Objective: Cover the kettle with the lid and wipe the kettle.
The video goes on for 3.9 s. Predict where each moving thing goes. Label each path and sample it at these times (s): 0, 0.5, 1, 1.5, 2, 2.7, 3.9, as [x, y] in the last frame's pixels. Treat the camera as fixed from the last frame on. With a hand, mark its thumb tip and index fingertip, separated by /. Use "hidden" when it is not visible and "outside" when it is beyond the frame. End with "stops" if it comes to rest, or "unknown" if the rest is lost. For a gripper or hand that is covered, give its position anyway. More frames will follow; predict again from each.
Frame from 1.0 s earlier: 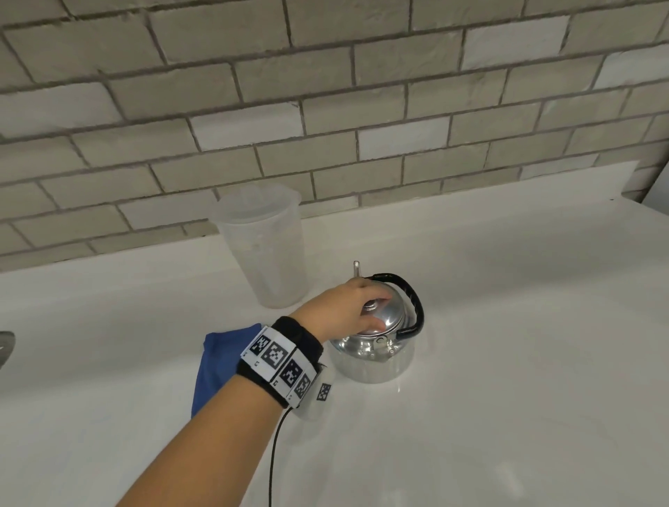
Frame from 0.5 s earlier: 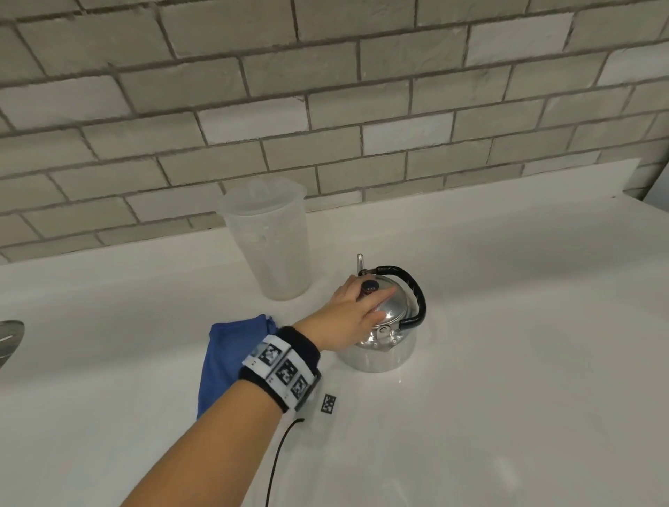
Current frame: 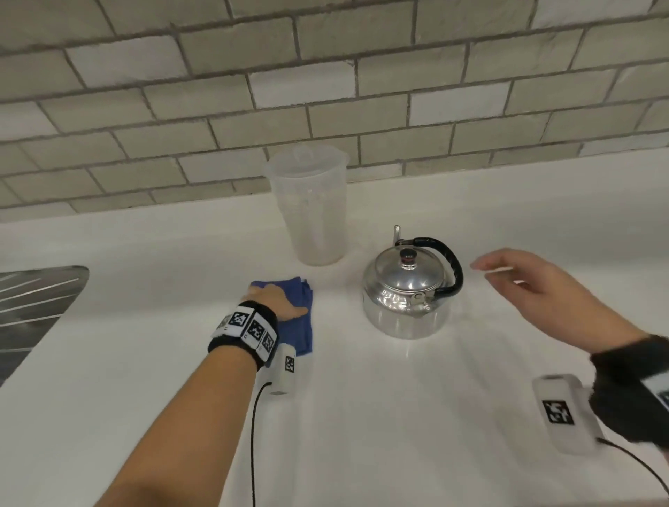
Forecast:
silver kettle with lid and black handle: [408, 293] [407, 292] [411, 306] [395, 311] [380, 312] [368, 302] [371, 292]
blue cloth: [290, 314] [292, 309] [363, 295] [354, 311] [337, 317] [330, 317] [328, 332]
left hand: [305, 308]/[278, 303] [296, 281]/[294, 285] [378, 260]/[384, 263] [358, 268]/[373, 269] [331, 284]/[341, 280] [330, 295]/[324, 284] [300, 303]/[318, 304]
right hand: [488, 277]/[467, 269] [443, 288]/[445, 278] [411, 292]/[402, 269] [347, 281]/[362, 257] [342, 246]/[366, 255] [376, 228]/[360, 220] [355, 250]/[370, 245]

